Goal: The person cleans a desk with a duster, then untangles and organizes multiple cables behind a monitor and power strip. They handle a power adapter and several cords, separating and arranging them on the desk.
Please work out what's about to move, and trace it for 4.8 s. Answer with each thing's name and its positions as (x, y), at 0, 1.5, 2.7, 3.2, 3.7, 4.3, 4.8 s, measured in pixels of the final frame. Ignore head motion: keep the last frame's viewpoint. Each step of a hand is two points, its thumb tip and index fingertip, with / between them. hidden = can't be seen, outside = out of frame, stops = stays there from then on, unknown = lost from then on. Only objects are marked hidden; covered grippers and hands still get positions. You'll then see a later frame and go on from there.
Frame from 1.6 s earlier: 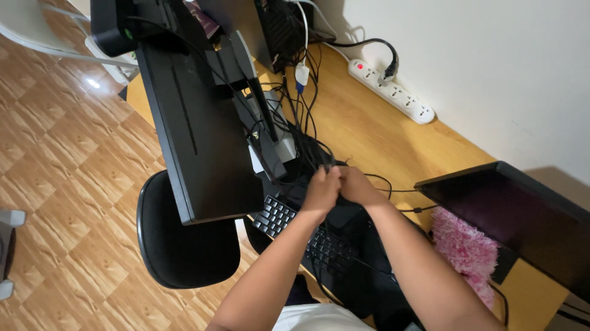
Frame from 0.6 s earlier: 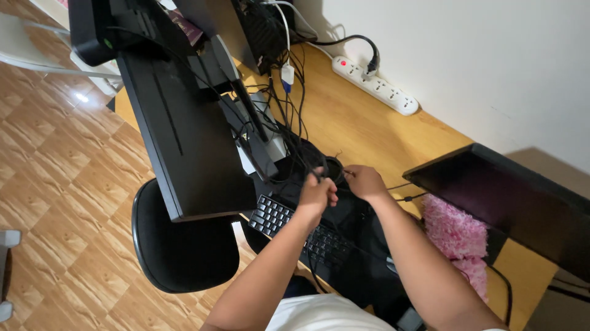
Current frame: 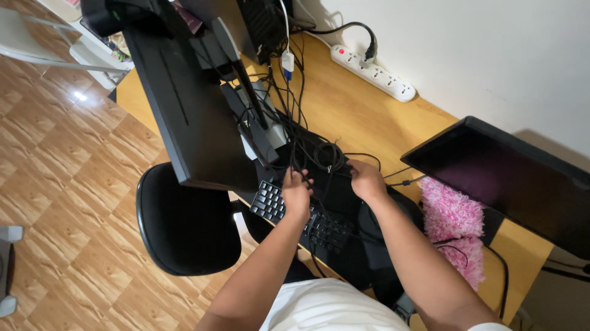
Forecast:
black power adapter with thin cord: hidden (416, 300) hidden hidden (369, 255) hidden hidden
bunch of tangled black cables: (301, 150) (331, 185) (327, 203) (319, 203) (303, 181) (288, 141) (298, 141)
left hand: (295, 171)/(295, 164) (389, 173)/(400, 183) (439, 222)/(450, 232) (411, 213)/(420, 213) (335, 192)/(339, 182) (281, 160)/(290, 161) (292, 162)/(292, 161)
right hand: (356, 171)/(350, 161) (431, 270)/(434, 246) (500, 246)/(488, 203) (430, 270)/(437, 253) (386, 203)/(377, 203) (307, 147)/(309, 136) (340, 180)/(345, 185)

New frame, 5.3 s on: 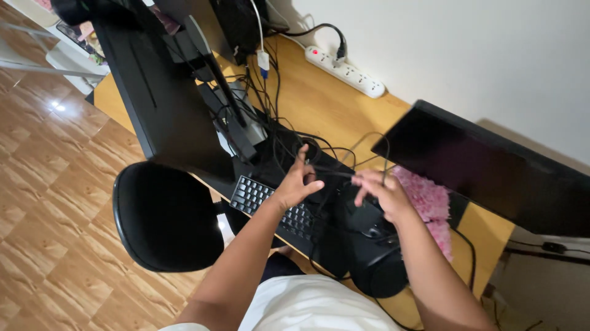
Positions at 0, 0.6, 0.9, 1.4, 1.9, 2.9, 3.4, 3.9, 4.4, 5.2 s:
black power adapter with thin cord: (363, 217) (311, 147) (294, 122) (282, 109) (276, 107) (275, 136) (316, 130) (351, 193) (403, 252) (391, 226)
bunch of tangled black cables: (286, 147) (278, 149) (275, 141) (280, 126) (278, 129) stops
left hand: (319, 183)/(305, 143) (309, 206)/(330, 216) (277, 158)/(278, 154) (287, 131)/(280, 130) (279, 132)/(279, 128) (284, 143)/(279, 148) (288, 131)/(281, 123) (327, 191)/(339, 160) (389, 272)/(408, 227) (313, 204)/(322, 187)
right hand: (361, 184)/(354, 182) (307, 115)/(304, 104) (298, 92)/(298, 76) (293, 85)/(295, 69) (290, 84)/(293, 72) (300, 146)/(294, 123) (346, 210)/(340, 209) (530, 211)/(493, 221) (470, 254)/(452, 259) (387, 222)/(390, 206)

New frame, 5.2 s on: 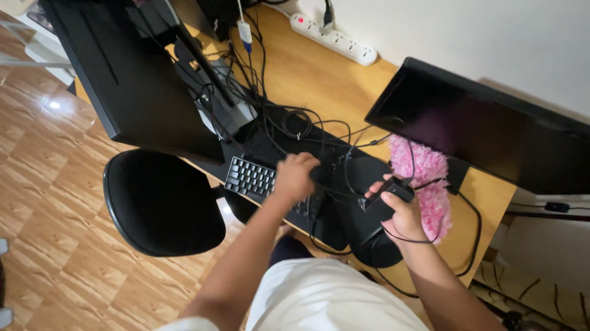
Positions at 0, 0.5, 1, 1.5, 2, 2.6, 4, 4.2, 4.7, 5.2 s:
black power adapter with thin cord: (388, 200) (347, 154) (309, 180) (285, 130) (303, 131) (334, 128) (342, 2) (329, 36) (333, 76) (397, 98)
left hand: (308, 183)/(316, 165) (303, 190)/(309, 185) (305, 159)/(310, 153) (292, 131)/(292, 133) (305, 147)/(297, 139) (292, 128)/(310, 129) (366, 46)/outside (351, 55)/(348, 62) (342, 94)/(338, 80) (371, 112)/(379, 90)
right hand: (385, 196)/(387, 178) (344, 156)/(341, 137) (301, 196)/(301, 180) (299, 157)/(295, 138) (312, 145)/(313, 137) (321, 137)/(338, 117) (355, 154)/(353, 147) (309, 137)/(311, 135) (338, 118)/(365, 106) (329, 150)/(335, 140)

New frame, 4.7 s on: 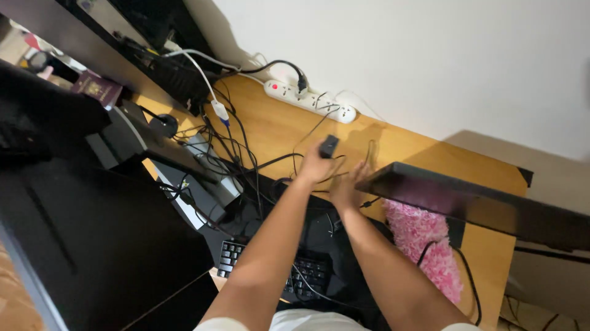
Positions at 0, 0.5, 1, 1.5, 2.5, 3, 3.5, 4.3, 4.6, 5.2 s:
black power adapter with thin cord: (328, 146) (401, 153) stops
bunch of tangled black cables: (254, 179) (254, 179) (254, 179) (254, 179) (269, 189) (263, 166) (265, 170) (273, 176) (270, 177) (275, 163)
small coiled black cable: (293, 195) (293, 195) (293, 195) (291, 213) (316, 222) (309, 208) (303, 196) stops
left hand: (339, 158)/(333, 144) (370, 170)/(376, 147) (298, 221)/(301, 210) (296, 222)/(294, 214) (312, 235)/(322, 225) (292, 201)/(292, 194) (265, 192)/(256, 179) (284, 185)/(280, 179) (284, 202)/(272, 188) (253, 166)/(259, 160)
right hand: (337, 176)/(363, 163) (331, 212)/(336, 199) (324, 201)/(331, 191) (342, 215)/(335, 195) (322, 185)/(318, 161) (262, 172)/(265, 161) (268, 168)/(271, 160) (273, 166)/(277, 168) (273, 179)/(267, 174) (289, 129)/(283, 136)

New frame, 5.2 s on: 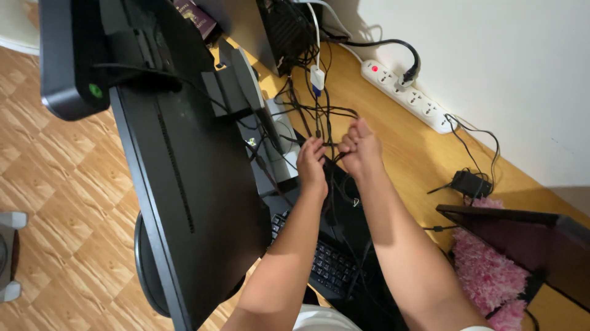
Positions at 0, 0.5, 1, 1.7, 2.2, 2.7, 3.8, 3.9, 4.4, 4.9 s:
bunch of tangled black cables: (329, 149) (315, 141) (304, 125) (302, 131) (313, 123) (310, 132) (322, 160) (325, 160) (325, 168) (322, 164)
left hand: (308, 146)/(312, 140) (302, 135)/(303, 130) (309, 132)/(302, 126) (300, 140)/(297, 132) (322, 144)/(317, 141) (309, 145)/(311, 136) (347, 217)/(339, 227) (341, 207)/(337, 214) (325, 164)/(330, 166) (340, 203)/(346, 198)
right hand: (360, 119)/(352, 125) (327, 116)/(325, 110) (286, 85)/(285, 86) (312, 91)/(311, 95) (279, 101)/(274, 89) (298, 96)/(300, 95) (326, 169)/(323, 163) (341, 171)/(337, 163) (343, 208)/(343, 198) (311, 159)/(324, 159)

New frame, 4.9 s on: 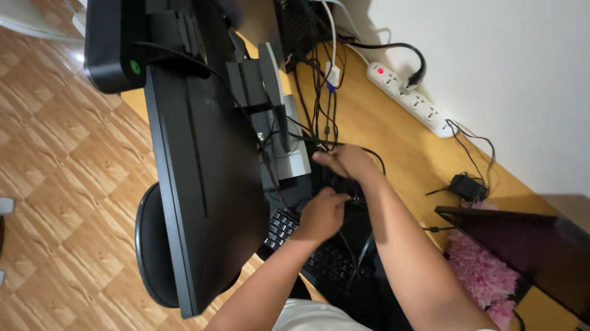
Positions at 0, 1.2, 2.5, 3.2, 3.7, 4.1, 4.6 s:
bunch of tangled black cables: (327, 164) (327, 155) (320, 110) (337, 120) (331, 129) (324, 143) (324, 144)
left hand: (342, 203)/(349, 199) (322, 177)/(324, 177) (324, 102)/(324, 100) (326, 107)/(340, 110) (328, 138)/(328, 129) (317, 147)/(323, 133) (324, 149)/(320, 141)
right hand: (317, 158)/(328, 159) (327, 151)/(326, 155) (335, 120)/(327, 113) (383, 90)/(377, 90) (405, 90)/(400, 84) (361, 126)/(360, 118) (326, 146)/(326, 142)

